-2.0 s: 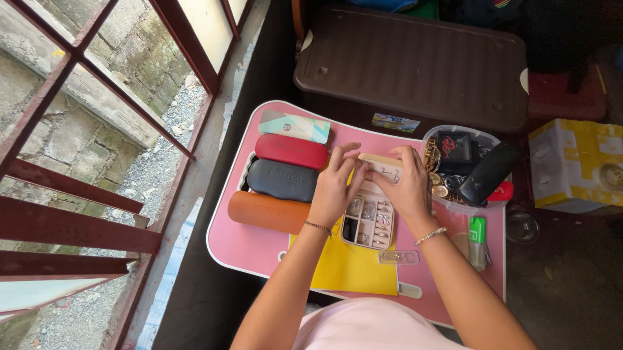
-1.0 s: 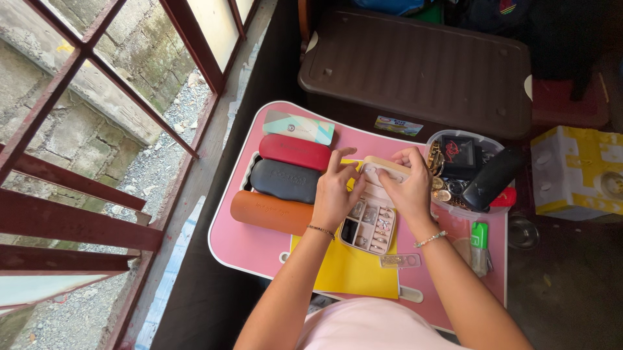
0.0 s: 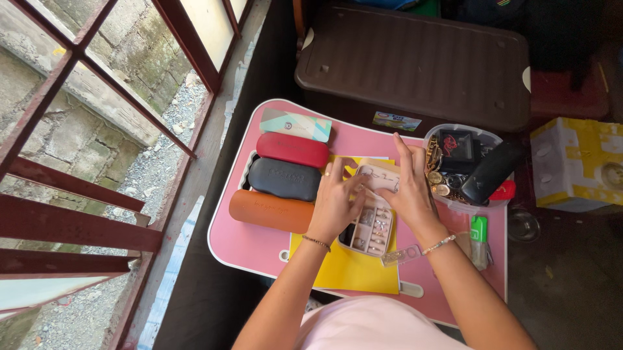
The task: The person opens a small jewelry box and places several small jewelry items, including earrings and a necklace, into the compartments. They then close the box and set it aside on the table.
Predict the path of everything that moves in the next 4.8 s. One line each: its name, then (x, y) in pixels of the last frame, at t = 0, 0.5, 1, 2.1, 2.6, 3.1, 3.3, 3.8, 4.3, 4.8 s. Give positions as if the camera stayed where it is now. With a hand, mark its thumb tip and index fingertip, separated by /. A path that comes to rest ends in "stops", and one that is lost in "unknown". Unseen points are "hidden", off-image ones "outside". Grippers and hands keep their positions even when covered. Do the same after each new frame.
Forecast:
thin silver necklace: (381, 179) (381, 183) (384, 184) hidden (390, 195) (384, 180) (386, 180) (388, 184) (390, 188) (392, 190)
left hand: (364, 193)/(367, 180) (357, 195)/(366, 194) (373, 189)/(373, 180) (373, 186)/(370, 178) (370, 186)/(368, 179) (363, 180)/(361, 175) (364, 179)/(360, 176) (360, 186)/(362, 176) (361, 183)/(368, 175) (369, 182)/(367, 175)
right hand: (377, 194)/(397, 134) (374, 195)/(394, 139) (375, 193)/(392, 141) (380, 185)/(382, 180) (385, 186)/(388, 184) (400, 185)/(406, 184) (398, 185)/(403, 182) (398, 185)/(403, 184) (402, 184)/(412, 182) (402, 190)/(411, 169)

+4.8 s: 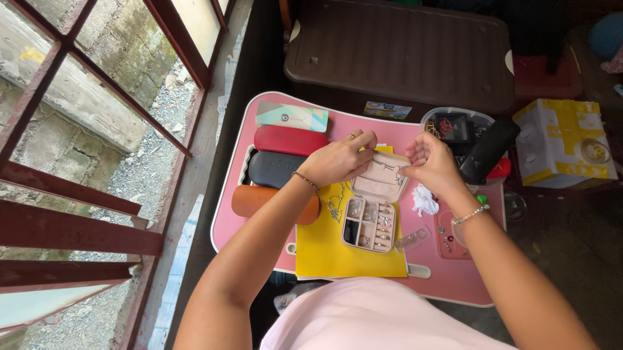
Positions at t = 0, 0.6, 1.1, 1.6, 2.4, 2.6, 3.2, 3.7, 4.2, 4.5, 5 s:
small beige jewelry box: (374, 202) (374, 200) (373, 199) (373, 198) (377, 199) (379, 199) (382, 199) (381, 199) (380, 198) (378, 197) (356, 192)
left hand: (370, 165)/(367, 159) (366, 166)/(375, 148) (367, 160)/(368, 148) (365, 171)/(365, 157) (373, 176)/(365, 169) (379, 176)/(371, 163) (366, 168)/(364, 159) (369, 172)/(365, 162) (361, 175)/(358, 157) (326, 201)/(334, 193) (334, 193)/(334, 194)
right hand: (401, 173)/(409, 151) (398, 177)/(397, 146) (403, 169)/(397, 149) (396, 181)/(392, 151) (397, 181)/(394, 153) (396, 181)/(396, 151) (395, 176)/(393, 157) (395, 179)/(394, 152) (388, 174)/(396, 146) (388, 170)/(401, 141) (395, 183)/(409, 160)

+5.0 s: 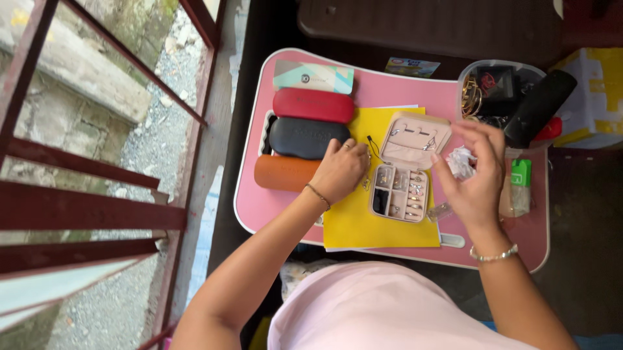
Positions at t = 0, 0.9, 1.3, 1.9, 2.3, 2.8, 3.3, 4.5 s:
silver chain with charms: (366, 180) (353, 130) (350, 149) (370, 178) (346, 198) (377, 160) (389, 154) (392, 121)
left hand: (359, 167)/(359, 168) (324, 64)/(334, 62) (307, 80)/(313, 88) (352, 194)/(365, 159) (381, 182)/(398, 165) (385, 162)/(390, 161) (386, 147)/(386, 158) (351, 60)/(371, 42)
right hand: (434, 157)/(452, 131) (398, 170)/(381, 165) (407, 177)/(388, 156) (382, 183)/(376, 155) (390, 182)/(382, 160) (404, 177)/(409, 149) (408, 173)/(403, 155) (429, 184)/(420, 179)

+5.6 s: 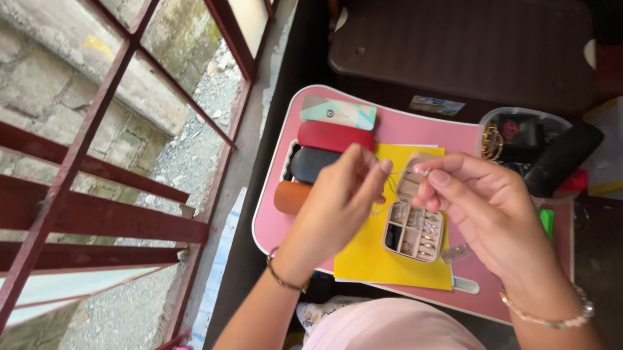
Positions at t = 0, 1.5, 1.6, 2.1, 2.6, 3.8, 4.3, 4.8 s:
silver chain with charms: (402, 175) (432, 220) (432, 220) (439, 214) (480, 160) (459, 152) (440, 153) (440, 152)
left hand: (386, 168)/(376, 178) (422, 222)/(424, 225) (421, 222)/(423, 222) (424, 214)/(430, 212) (468, 173)/(483, 155) (412, 196)/(415, 186) (427, 183)/(408, 188) (424, 178)/(404, 176)
right hand: (438, 178)/(421, 173) (464, 219)/(464, 170) (464, 219)/(464, 170) (463, 218)/(450, 183) (489, 167)/(484, 161) (509, 121)/(507, 121) (478, 130)/(474, 130) (483, 122)/(482, 122)

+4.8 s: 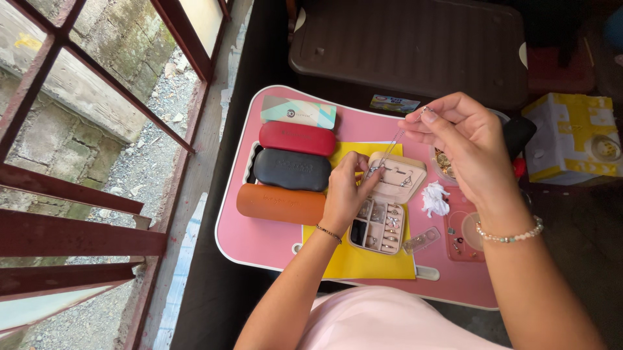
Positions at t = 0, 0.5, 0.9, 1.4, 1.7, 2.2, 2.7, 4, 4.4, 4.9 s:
silver chain with charms: (392, 144) (400, 146) (410, 164) (408, 172) (409, 171) (411, 176) (409, 173) (419, 178) (422, 177) (407, 181)
left hand: (382, 170)/(363, 169) (379, 167)/(365, 169) (380, 163)/(365, 168) (380, 162)/(365, 167) (380, 162)/(365, 166) (380, 161)/(365, 166) (379, 161)/(365, 163) (407, 170)/(399, 153) stops
right hand: (426, 114)/(425, 113) (437, 116)/(438, 110) (447, 150)/(455, 138) (443, 177)/(448, 174) (440, 177)/(448, 177) (437, 194)/(438, 191) (443, 183)/(435, 185) (431, 185)/(430, 183) (434, 180)/(425, 171) (421, 191)/(422, 195)

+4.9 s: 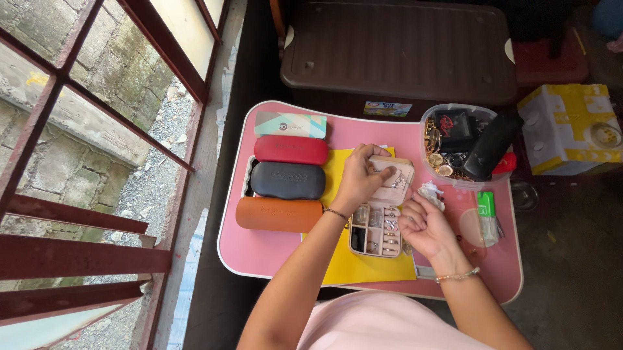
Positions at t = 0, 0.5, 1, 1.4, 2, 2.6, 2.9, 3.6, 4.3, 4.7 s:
silver chain with charms: (399, 182) (396, 185) (369, 177) (360, 174) (363, 173) (369, 173) (376, 175) (375, 173) (383, 174) (382, 178)
left hand: (393, 172)/(385, 157) (385, 178)/(369, 150) (381, 190)/(363, 167) (382, 183)/(361, 160) (376, 173)/(363, 165) (379, 173)/(364, 167) (376, 172)/(362, 167) (377, 171)/(362, 166) (376, 171)/(360, 170) (374, 177)/(360, 165)
right hand: (414, 191)/(416, 195) (394, 206)/(399, 206) (386, 190)/(383, 186) (370, 176)/(364, 166) (369, 166)/(363, 161) (379, 167)/(379, 159) (388, 164)/(387, 155) (386, 167)/(394, 156) (400, 176)/(417, 175) (395, 192)/(398, 188)

